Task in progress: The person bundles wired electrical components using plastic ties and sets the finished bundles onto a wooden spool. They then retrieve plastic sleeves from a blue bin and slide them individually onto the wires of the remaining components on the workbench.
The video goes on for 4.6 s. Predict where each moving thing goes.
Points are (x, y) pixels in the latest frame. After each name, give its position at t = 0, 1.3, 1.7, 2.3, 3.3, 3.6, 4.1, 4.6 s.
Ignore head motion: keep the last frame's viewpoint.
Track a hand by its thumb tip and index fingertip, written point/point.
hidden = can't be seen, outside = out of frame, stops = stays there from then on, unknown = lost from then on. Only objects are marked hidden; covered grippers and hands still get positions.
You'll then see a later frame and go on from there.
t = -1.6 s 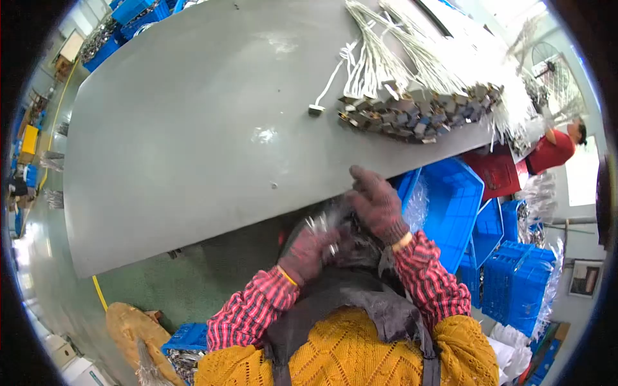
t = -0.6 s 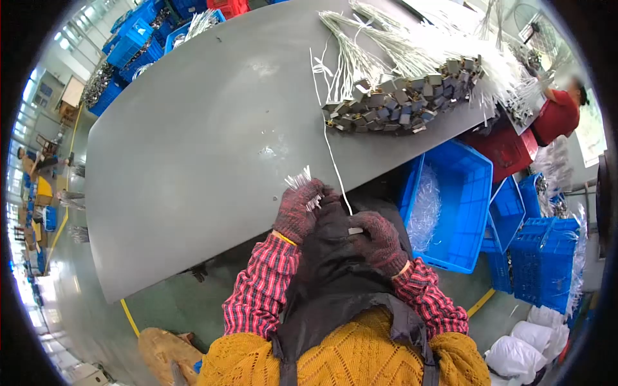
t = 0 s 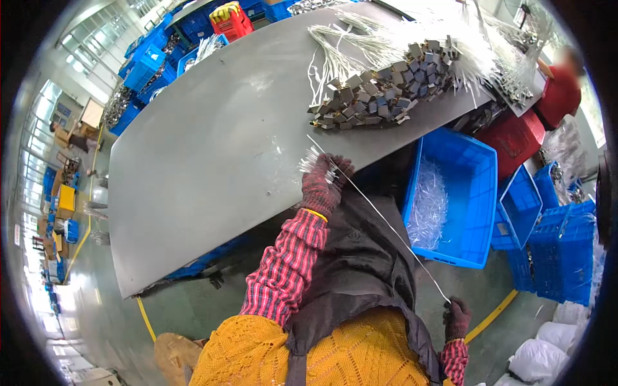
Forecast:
bunch of clear plastic sleeves: (315, 163) (299, 168) (277, 162) (274, 158) (351, 157) (312, 144) (298, 143) (311, 171)
metal component with white wire: (386, 222) (274, 119) (254, 127) stops
metal component with white wire: hidden hidden hidden hidden (381, 198) (380, 223) (373, 220) (289, 144)
left hand: (322, 154)/(330, 157) (315, 162)/(322, 165) (289, 161)/(287, 163) (286, 154)/(293, 149) (361, 151)/(369, 156) (323, 139)/(332, 141) (311, 139)/(318, 137) (324, 165)/(333, 164)
right hand: (454, 303)/(453, 300) (322, 187)/(331, 165) (302, 178)/(311, 158) (357, 102)/(356, 86) (441, 288)/(444, 281) (454, 311)/(455, 305) (453, 302)/(453, 296) (367, 205)/(367, 198)

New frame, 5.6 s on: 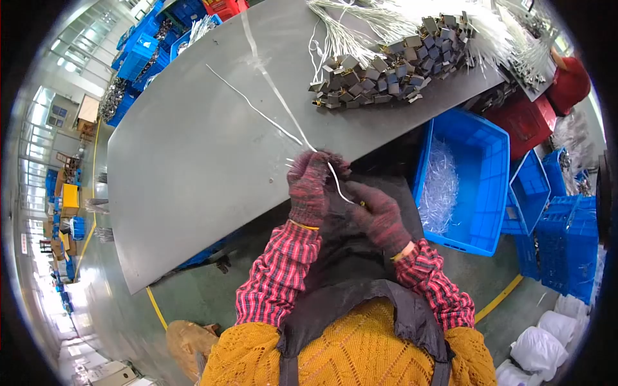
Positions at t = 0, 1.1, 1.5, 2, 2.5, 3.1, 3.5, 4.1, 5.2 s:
bunch of clear plastic sleeves: (295, 164) (276, 156) (274, 162) (285, 158) (275, 159) (263, 153) (261, 159) (260, 166) (261, 160)
metal component with white wire: (293, 118) (232, 107) (236, 126) (248, 117) (246, 112) (226, 114) (230, 123) (218, 120) (228, 122)
left hand: (319, 155)/(326, 154) (293, 153)/(301, 145) (285, 152)/(295, 148) (303, 155)/(314, 153) (286, 149)/(298, 147) (277, 145)/(286, 142) (273, 149)/(280, 147) (275, 152)/(285, 148) (275, 151)/(280, 147)
right hand: (350, 211)/(351, 189) (334, 181)/(337, 165) (340, 203)/(346, 183) (340, 200)/(342, 177) (326, 188)/(335, 155) (322, 188)/(327, 153) (313, 178)/(314, 147) (309, 184)/(320, 164) (315, 188)/(326, 165)

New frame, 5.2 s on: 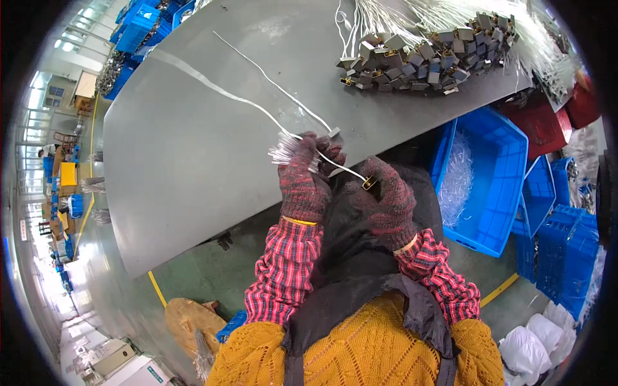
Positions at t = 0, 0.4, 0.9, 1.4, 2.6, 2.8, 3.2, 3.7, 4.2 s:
bunch of clear plastic sleeves: (288, 151) (283, 157) (245, 121) (249, 105) (436, 133) (424, 137) (359, 114) (342, 114) (300, 109)
metal component with white wire: (256, 106) (250, 105) (254, 87) (263, 81) (258, 97) stops
metal component with white wire: hidden hidden hidden hidden (447, 157) (453, 203) (436, 203) (425, 198) (393, 185)
left hand: (307, 141)/(311, 136) (300, 147)/(311, 142) (261, 105)/(271, 105) (267, 90)/(278, 91) (452, 133)/(458, 138) (439, 130)/(445, 134) (370, 104)/(385, 106) (354, 103)/(367, 101) (310, 99)/(326, 95)
right hand: (354, 189)/(370, 165) (364, 190)/(380, 166) (360, 216)/(361, 187) (356, 206)/(358, 198) (465, 258)/(466, 253) (471, 304)/(472, 299) (468, 308)/(470, 303) (464, 304)/(466, 298) (453, 280)/(451, 278)

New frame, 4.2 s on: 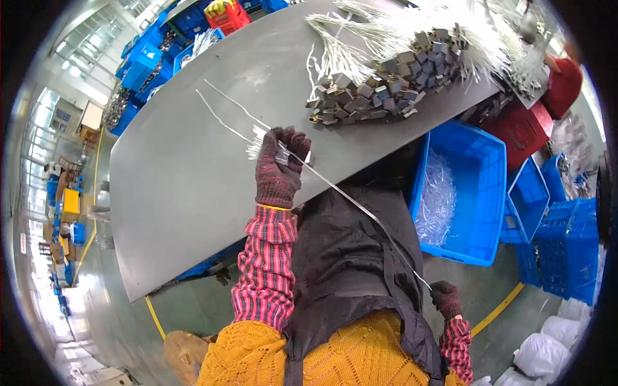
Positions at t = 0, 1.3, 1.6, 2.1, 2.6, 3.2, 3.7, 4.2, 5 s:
bunch of clear plastic sleeves: (262, 144) (289, 176) (264, 161) (240, 162) (348, 160) (302, 148) (263, 149) (322, 174) (294, 158)
metal component with white wire: (355, 204) (265, 136) (269, 136) (250, 139) stops
metal component with white wire: hidden hidden hidden hidden (377, 180) (390, 221) (375, 217) (339, 159) (246, 118)
left hand: (268, 135)/(281, 132) (307, 170)/(310, 170) (280, 153)/(288, 152) (254, 156)/(259, 155) (365, 157)/(372, 158) (312, 141)/(319, 139) (278, 139)/(286, 137) (346, 171)/(356, 172) (302, 160)/(310, 160)
right hand: (433, 290)/(431, 289) (315, 191)/(317, 173) (320, 198)/(324, 182) (323, 100)/(338, 79) (414, 271)/(417, 260) (456, 314)/(458, 309) (453, 295)/(455, 288) (423, 257)/(426, 246) (310, 182)/(320, 154)

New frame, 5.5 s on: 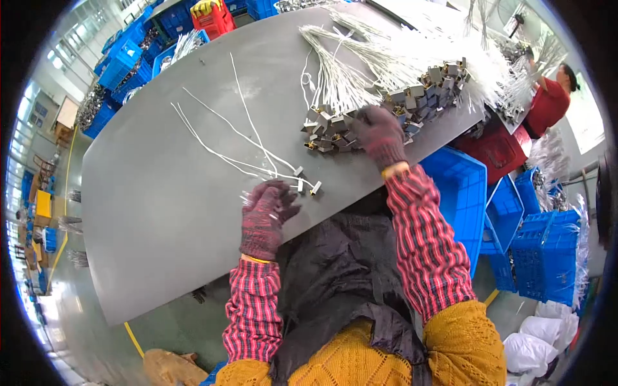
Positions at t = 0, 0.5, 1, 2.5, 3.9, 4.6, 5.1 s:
bunch of clear plastic sleeves: (251, 197) (376, 188) (336, 186) (232, 199) (313, 193) (310, 209) (261, 200)
metal component with white wire: hidden (384, 197) (392, 254) (239, 148) stops
metal component with white wire: hidden hidden hidden hidden (389, 266) (303, 167) (243, 156)
left hand: (270, 187)/(278, 183) (393, 187)/(397, 188) (351, 179)/(361, 179) (246, 195)/(253, 193) (330, 183)/(338, 182) (328, 197)/(339, 196) (281, 191)/(281, 192)
right hand: (355, 129)/(361, 117) (413, 289)/(412, 282) (449, 333)/(449, 330) (336, 136)/(347, 115) (451, 327)/(451, 324) (381, 253)/(379, 238) (325, 188)/(328, 176)

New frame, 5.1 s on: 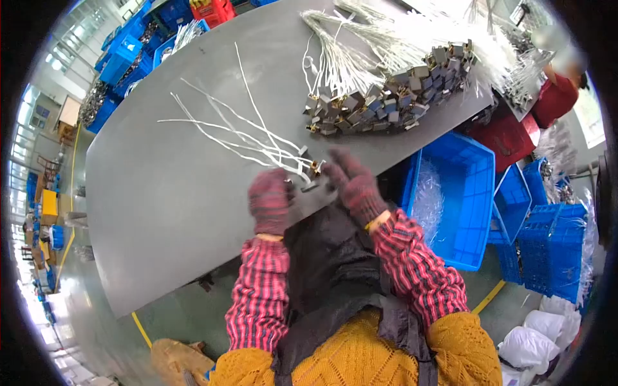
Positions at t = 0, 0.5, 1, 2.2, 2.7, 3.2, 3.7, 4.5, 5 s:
bunch of clear plastic sleeves: (263, 183) (278, 190) (358, 185) (272, 177) (276, 177) (258, 175) (260, 176) (300, 171) (272, 189)
metal component with white wire: hidden (355, 117) (397, 222) (388, 217) (384, 225) (381, 225) (385, 220) (370, 224) (269, 153)
left hand: (282, 174)/(283, 176) (302, 188)/(306, 181) (371, 177)/(378, 180) (289, 163)/(296, 160) (294, 159)/(296, 156) (277, 159)/(280, 155) (277, 160)/(283, 155) (321, 164)/(329, 163) (289, 176)/(308, 176)
right hand: (327, 170)/(330, 158) (353, 153)/(369, 143) (455, 313)/(455, 307) (452, 305)/(452, 298) (452, 308)/(449, 304) (455, 303)/(452, 301) (458, 303)/(455, 300) (442, 283)/(438, 279) (364, 237)/(361, 215)

